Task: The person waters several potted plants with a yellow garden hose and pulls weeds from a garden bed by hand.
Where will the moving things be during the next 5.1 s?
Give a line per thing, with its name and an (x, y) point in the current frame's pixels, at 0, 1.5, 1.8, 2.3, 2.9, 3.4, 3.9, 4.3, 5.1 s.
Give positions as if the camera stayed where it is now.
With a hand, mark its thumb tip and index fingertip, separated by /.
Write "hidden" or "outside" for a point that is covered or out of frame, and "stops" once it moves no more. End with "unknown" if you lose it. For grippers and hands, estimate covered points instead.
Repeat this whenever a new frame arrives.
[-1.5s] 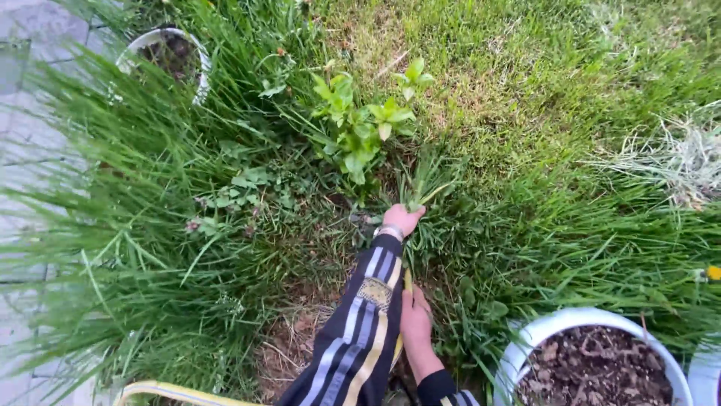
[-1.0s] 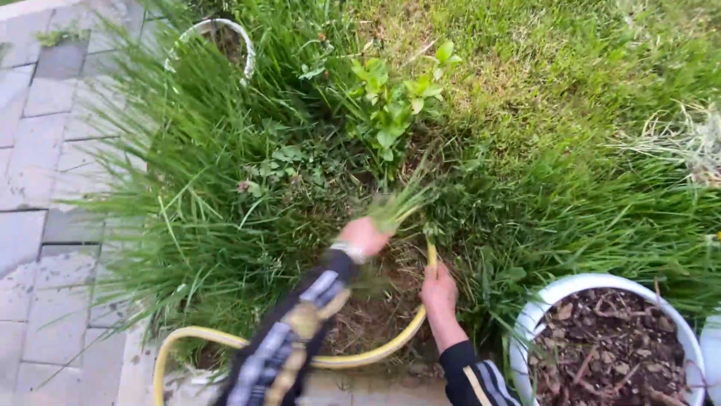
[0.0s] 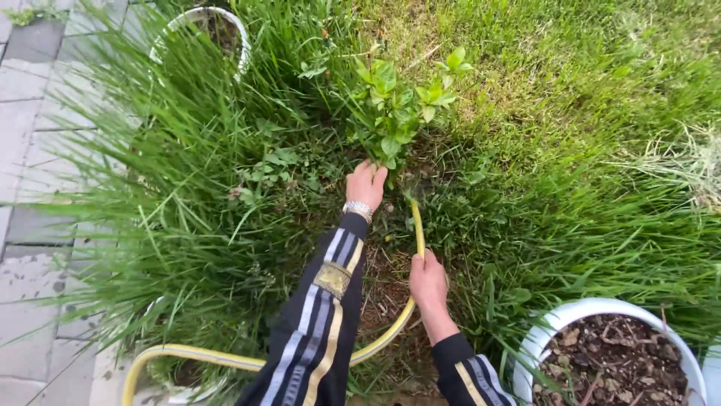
yellow garden hose: (392, 333) (388, 333) (383, 331) (386, 327) (384, 324) (404, 311) (401, 319) (400, 332) (393, 345)
small tuft of green weeds: hidden hidden hidden hidden hidden hidden (332, 133) (357, 185) (365, 246)
left hand: (386, 167)/(382, 162) (344, 203)/(349, 224) (334, 169)/(334, 158) (357, 171)/(365, 184) (343, 161)/(345, 154) (328, 131)/(366, 118) (336, 153)/(337, 154) (370, 200)/(359, 203) (376, 297)/(363, 300)

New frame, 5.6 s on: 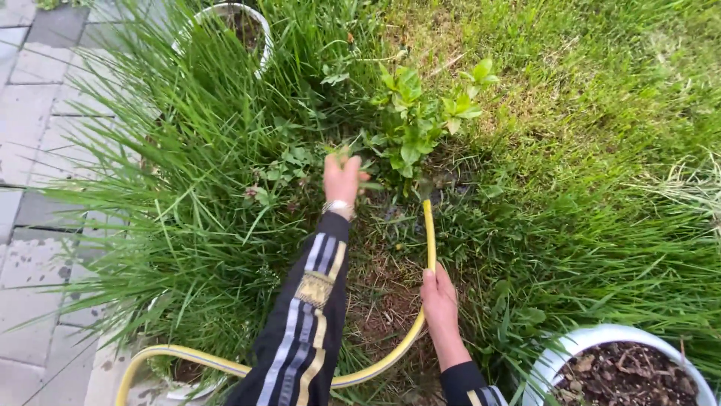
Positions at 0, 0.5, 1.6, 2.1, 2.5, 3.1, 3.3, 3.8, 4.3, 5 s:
yellow garden hose: (400, 350) (398, 348) (412, 346) (400, 349) (401, 357) (411, 345) (414, 339) (406, 348) (398, 352) (369, 387)
small tuft of green weeds: (341, 156) (359, 172) (426, 202) hidden hidden hidden hidden hidden hidden hidden
handful of grass blades: hidden hidden hidden hidden hidden (405, 191) (408, 191) (401, 214) (336, 313) hidden
left hand: (357, 157)/(349, 151) (370, 196)/(373, 181) (442, 221)/(430, 232) (371, 211)/(365, 170) (370, 306)/(365, 311) (438, 205)/(391, 188) (422, 198)/(398, 190) (412, 239)/(404, 245) (348, 330)/(336, 302) (393, 195)/(387, 203)
right hand: (428, 271)/(429, 262) (425, 271)/(423, 263) (436, 285)/(438, 280) (430, 280)/(439, 274) (425, 290)/(422, 287) (439, 282)/(436, 281) (437, 280)/(445, 275) (433, 278)/(438, 272) (422, 273)/(428, 266) (390, 296)/(399, 283)

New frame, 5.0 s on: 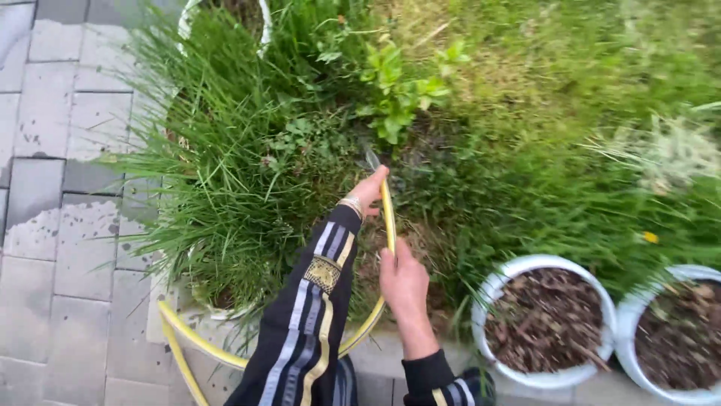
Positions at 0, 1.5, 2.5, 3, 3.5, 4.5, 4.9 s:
yellow garden hose: (372, 319) outside outside outside outside outside outside
left hand: (391, 167)/(386, 172) (440, 198)/(440, 190) (653, 304)/(651, 240) (701, 378)/(630, 299) outside outside outside
right hand: (387, 252)/(394, 241) outside outside outside outside outside outside

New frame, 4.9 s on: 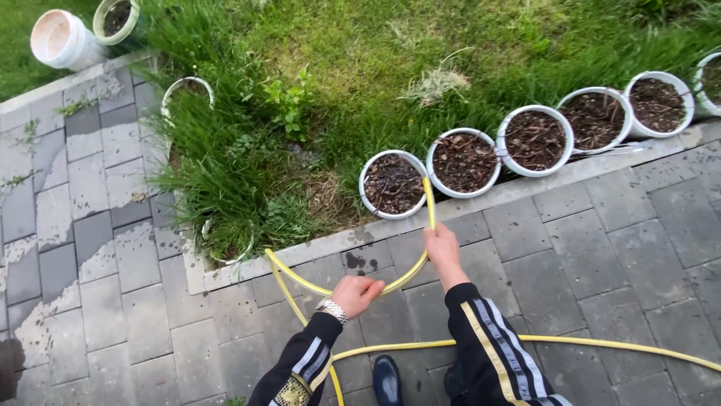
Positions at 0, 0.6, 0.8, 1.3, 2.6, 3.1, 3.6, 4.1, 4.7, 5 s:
yellow garden hose: (400, 281) (519, 239) (570, 216) (680, 161) outside outside outside outside outside outside
left hand: (383, 286)/(371, 295) (486, 266)/(464, 267) (533, 243)/(511, 245) (638, 190)/(615, 195) outside outside outside outside outside outside
right hand: (427, 230)/(430, 229) (570, 174)/(565, 169) (625, 154)/(622, 143) outside outside outside outside outside outside outside

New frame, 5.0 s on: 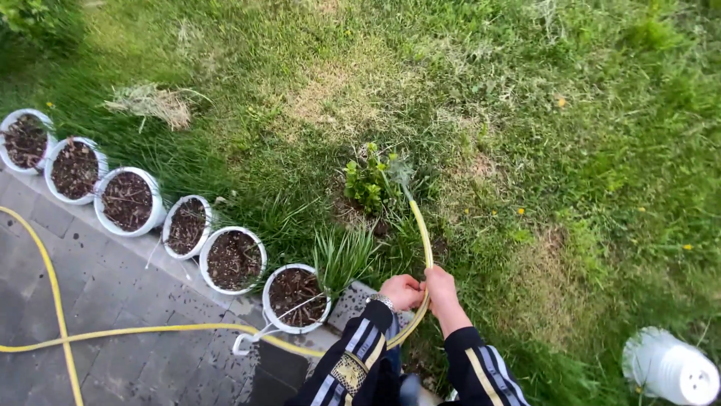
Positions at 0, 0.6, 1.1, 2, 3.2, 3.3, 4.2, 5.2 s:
yellow garden hose: (406, 332) (422, 292) (429, 267) (431, 281) (441, 250) (444, 246) (446, 241) (442, 268)
left hand: (428, 294)/(421, 292) (398, 237)/(389, 235) (401, 205)/(381, 197) (402, 223)/(395, 228) (407, 179)/(408, 168) (402, 174)/(400, 163) (418, 177)/(413, 180) (409, 219)/(408, 213)
right hand: (429, 270)/(426, 268) (429, 244)/(423, 244) (426, 240)/(421, 245) (428, 248)/(424, 251) (439, 219)/(434, 222) (439, 218)/(434, 222) (445, 213)/(439, 216) (442, 229)/(436, 231)

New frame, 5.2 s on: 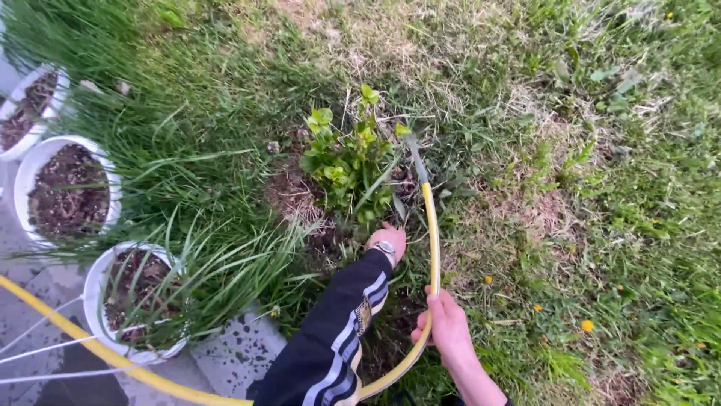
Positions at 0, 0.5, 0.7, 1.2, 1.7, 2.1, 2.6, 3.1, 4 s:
yellow garden hose: (400, 369) (405, 370) (407, 367) (395, 364) (407, 388) (408, 375) (408, 373) outside (394, 376)
small leafy weed: (399, 210) (404, 211) (398, 210) (403, 233) (409, 266) (379, 191) (379, 199) hidden hidden
left hand: (394, 240)/(398, 231) (395, 239)/(391, 227) (402, 246)/(398, 247) (403, 237)/(398, 232) (405, 280)/(398, 282) (377, 194)/(368, 187) (371, 216)/(378, 220) (396, 313)/(396, 269) (382, 163)/(385, 170)
right hand: (434, 296)/(422, 291) (435, 297)/(423, 295) (434, 296)/(422, 292) (430, 292)/(421, 300) (423, 322)/(416, 328) (427, 309)/(414, 314) (426, 308)/(412, 310) (409, 334)/(403, 350) outside

